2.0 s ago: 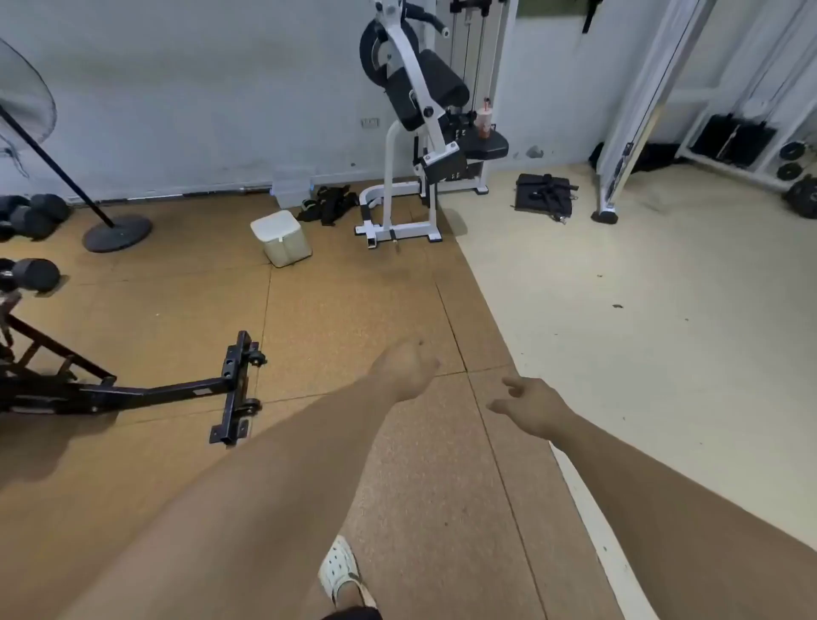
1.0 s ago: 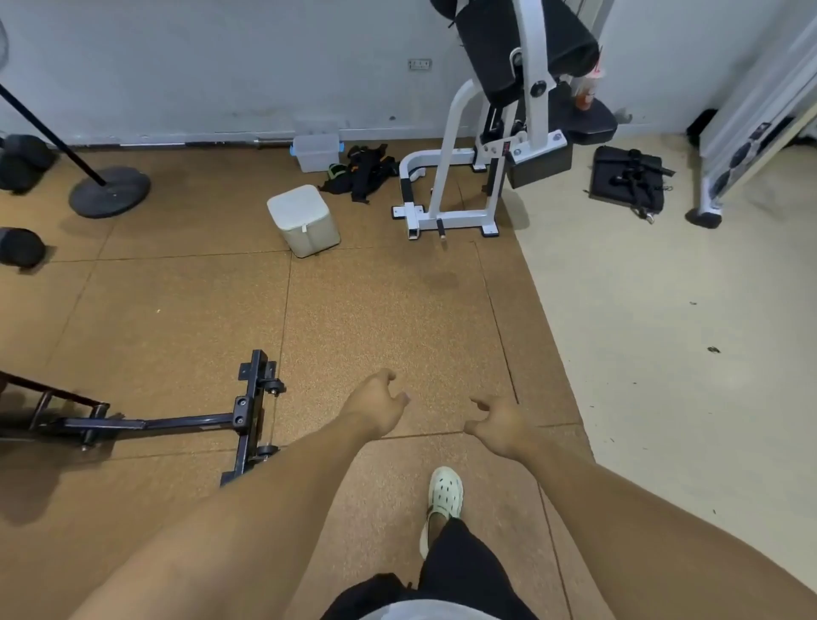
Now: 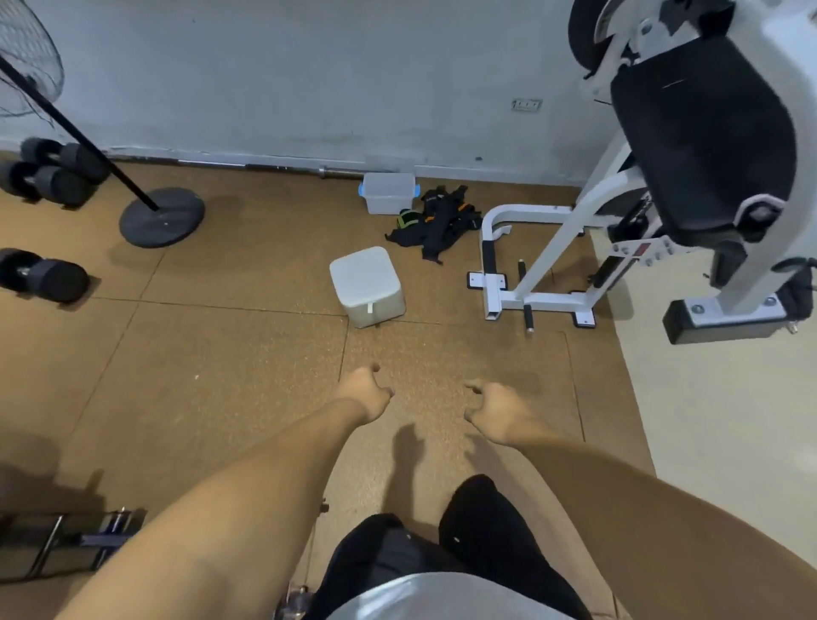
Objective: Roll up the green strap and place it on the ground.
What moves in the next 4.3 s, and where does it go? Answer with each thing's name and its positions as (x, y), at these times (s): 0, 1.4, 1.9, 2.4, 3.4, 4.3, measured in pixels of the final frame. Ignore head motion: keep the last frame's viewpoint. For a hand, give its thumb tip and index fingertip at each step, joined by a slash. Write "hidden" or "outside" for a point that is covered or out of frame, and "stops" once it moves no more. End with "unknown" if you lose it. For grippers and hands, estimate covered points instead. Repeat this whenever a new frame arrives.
left hand: (391, 388)/(375, 367) (314, 149)/(313, 151) (362, 107)/(357, 107) (386, 89)/(384, 93) (401, 175)/(403, 172) (399, 188)/(402, 183)
right hand: (468, 414)/(466, 382) (384, 155)/(386, 154) (416, 117)/(419, 114) (414, 108)/(415, 107) (403, 206)/(405, 203) (418, 210)/(424, 205)

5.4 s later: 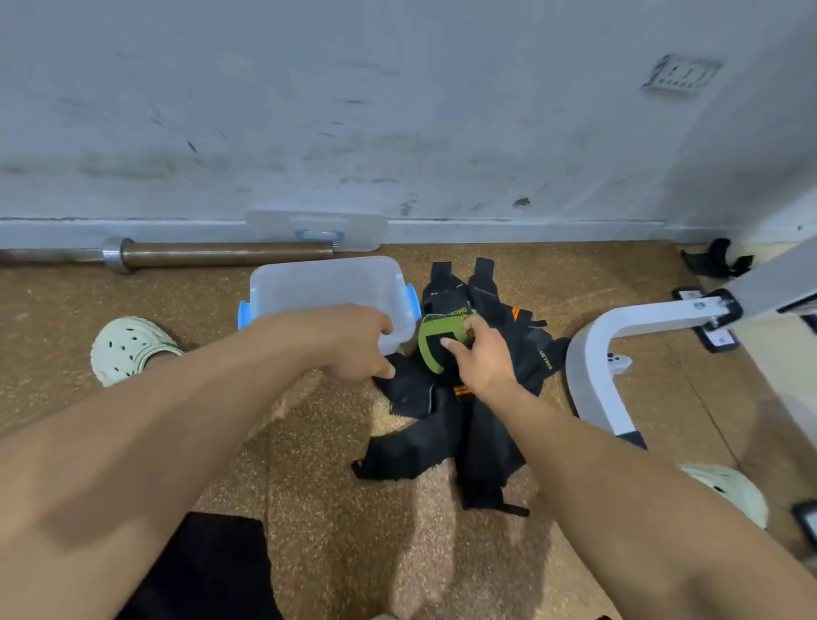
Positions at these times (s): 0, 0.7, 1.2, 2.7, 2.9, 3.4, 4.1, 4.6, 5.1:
green wrist strap with black patch: (442, 339) (366, 305) (402, 322) (421, 344) (407, 328) (404, 329) (440, 315) (449, 322) (439, 316)
green wrist strap with black patch: hidden hidden hidden (486, 261) (502, 251) (553, 280) (542, 326) (539, 352) (533, 351)
left hand: (397, 367)/(391, 322) (390, 262)/(359, 240) (406, 316)/(401, 279) (431, 305)/(422, 239) (420, 294)/(399, 215) (423, 296)/(385, 201) (477, 340)/(454, 281) (521, 362)/(496, 319) (497, 358)/(471, 334)
right hand: (444, 339)/(463, 341) (436, 212)/(439, 244) (465, 327)/(468, 303) (513, 270)/(498, 258) (530, 240)/(528, 230) (612, 224)/(598, 211) (584, 249)/(600, 206) (570, 268)/(586, 229) (586, 272)/(600, 234)

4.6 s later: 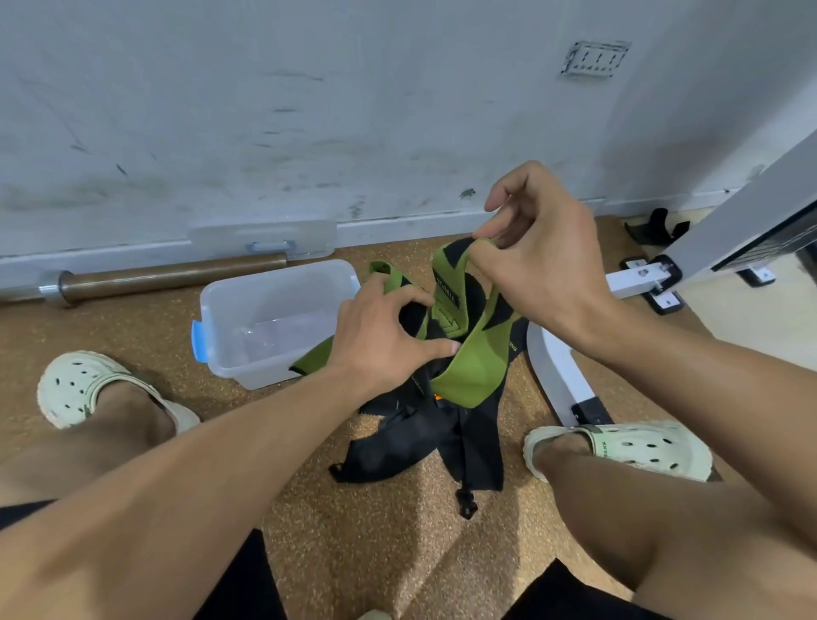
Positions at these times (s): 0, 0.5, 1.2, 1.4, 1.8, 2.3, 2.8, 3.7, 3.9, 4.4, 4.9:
green wrist strap with black patch: (389, 313) (379, 309) (403, 339) (394, 350) (387, 308) (380, 318) (366, 319) (310, 296) (342, 291) (369, 338) (352, 315)
green wrist strap with black patch: (470, 330) (466, 330) (512, 293) (496, 319) (404, 374) (410, 384) (403, 344) (372, 304) (374, 327) (421, 342) (437, 320)
black XUEYING wrist strap: hidden hidden (407, 420) (393, 469) stops
left hand: (460, 342)/(435, 306) (439, 342)/(412, 323) (427, 348)/(416, 328) (444, 325)/(415, 301) (404, 297)/(417, 289) (397, 297)/(408, 282) (372, 290)/(398, 280) (319, 244)/(341, 228) (345, 270)/(376, 256) (387, 293)/(385, 296) (342, 272)/(349, 258)
right hand: (485, 247)/(492, 210) (503, 250)/(508, 213) (572, 223)/(584, 186) (535, 241)/(538, 206) (443, 297)/(437, 269) (403, 311)/(414, 285) (441, 369)/(434, 331) (504, 348)/(500, 335) (468, 287)/(466, 307) (414, 301)/(411, 300) (450, 302)/(447, 290)

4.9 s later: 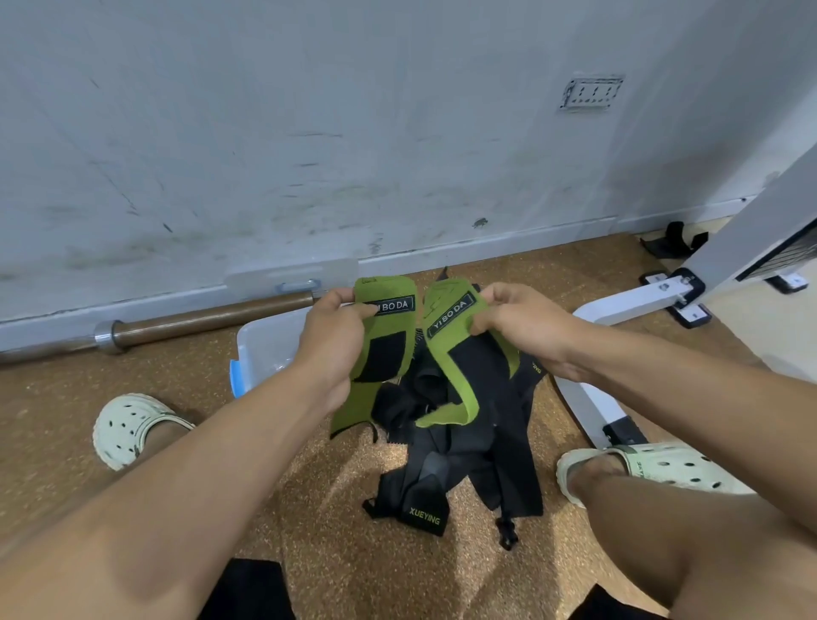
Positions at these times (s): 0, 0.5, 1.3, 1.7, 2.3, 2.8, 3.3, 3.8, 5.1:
green wrist strap with black patch: (380, 348) (392, 357) (399, 376) (423, 385) (404, 352) (401, 342) (406, 332) (410, 342) (404, 328)
green wrist strap with black patch: (460, 348) (462, 330) (470, 335) (469, 325) (477, 336) (475, 418) (472, 415) (487, 412) (462, 406)
left hand: (370, 308)/(375, 295) (408, 304)/(410, 311) (423, 306)/(368, 269) (441, 334)/(398, 280) (406, 294)/(392, 273) (405, 280)/(397, 262) (395, 288)/(395, 290) (398, 294)/(399, 282) (394, 306)/(388, 277)
right hand: (471, 330)/(467, 319) (476, 335)/(453, 296) (472, 303)/(464, 291) (467, 288)/(479, 267) (466, 289)/(464, 286) (425, 328)/(429, 346) (434, 337)/(429, 337) (436, 321)/(428, 322) (453, 306)/(439, 317)

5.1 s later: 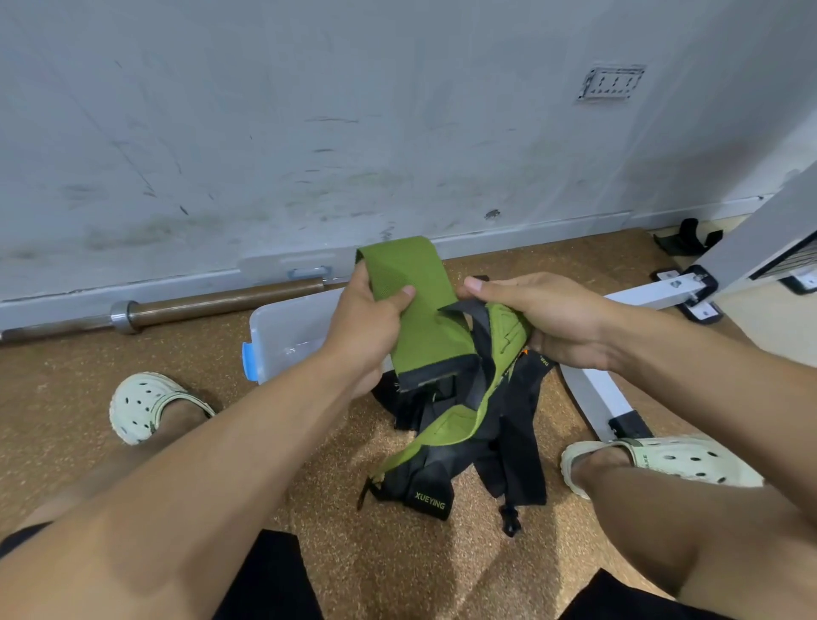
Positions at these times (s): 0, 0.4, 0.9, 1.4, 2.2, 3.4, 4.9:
green wrist strap with black patch: (419, 313) (378, 278) (416, 274) (406, 277) (407, 273) (434, 351) (451, 320)
green wrist strap with black patch: (475, 390) (450, 385) (440, 383) (440, 380) (441, 381) (420, 427) (401, 436)
left hand: (410, 291)/(404, 262) (383, 281)/(381, 244) (416, 283)/(422, 247) (459, 328)/(431, 259) (429, 319)/(414, 250) (426, 303)/(422, 297) (446, 261)/(443, 266)
right hand: (470, 292)/(454, 303) (476, 345)/(457, 342) (453, 328)/(464, 332) (447, 326)/(462, 328) (441, 347)/(453, 346) (462, 404)/(479, 402) (499, 264)/(495, 239)

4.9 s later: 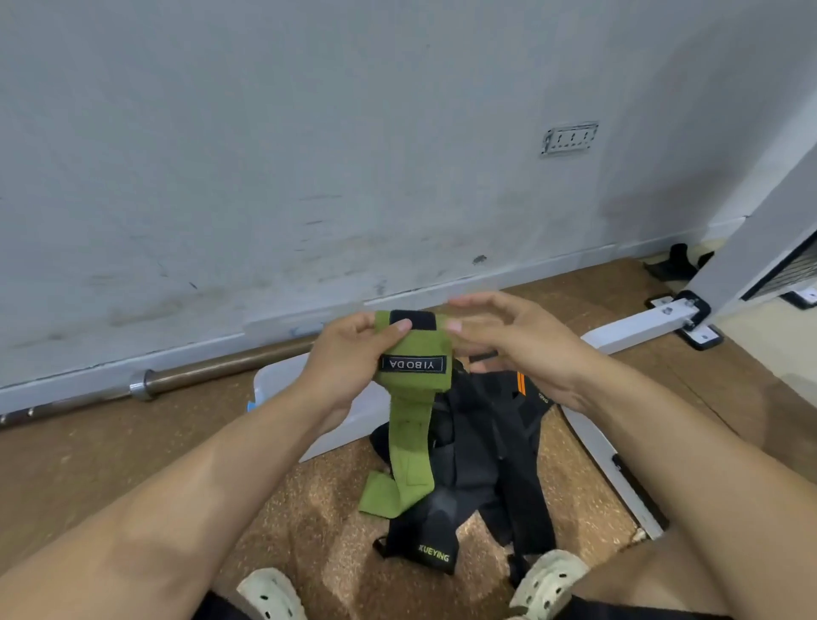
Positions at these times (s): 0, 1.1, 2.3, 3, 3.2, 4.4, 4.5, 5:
green wrist strap with black patch: (414, 377) (424, 350) (425, 358) (428, 369) (423, 363) (419, 363) (417, 360) (426, 362)
left hand: (407, 324)/(408, 328) (423, 317)/(425, 310) (424, 327)/(421, 296) (420, 310)/(443, 315) (417, 314)/(436, 312) (418, 323)/(421, 311) (419, 328)/(418, 306) (422, 302)/(442, 315)
right hand: (445, 328)/(446, 303) (445, 317)/(440, 298) (441, 326)/(430, 306) (439, 332)/(439, 303) (442, 324)/(437, 300) (433, 340)/(431, 301) (436, 328)/(433, 299) (442, 333)/(448, 296)

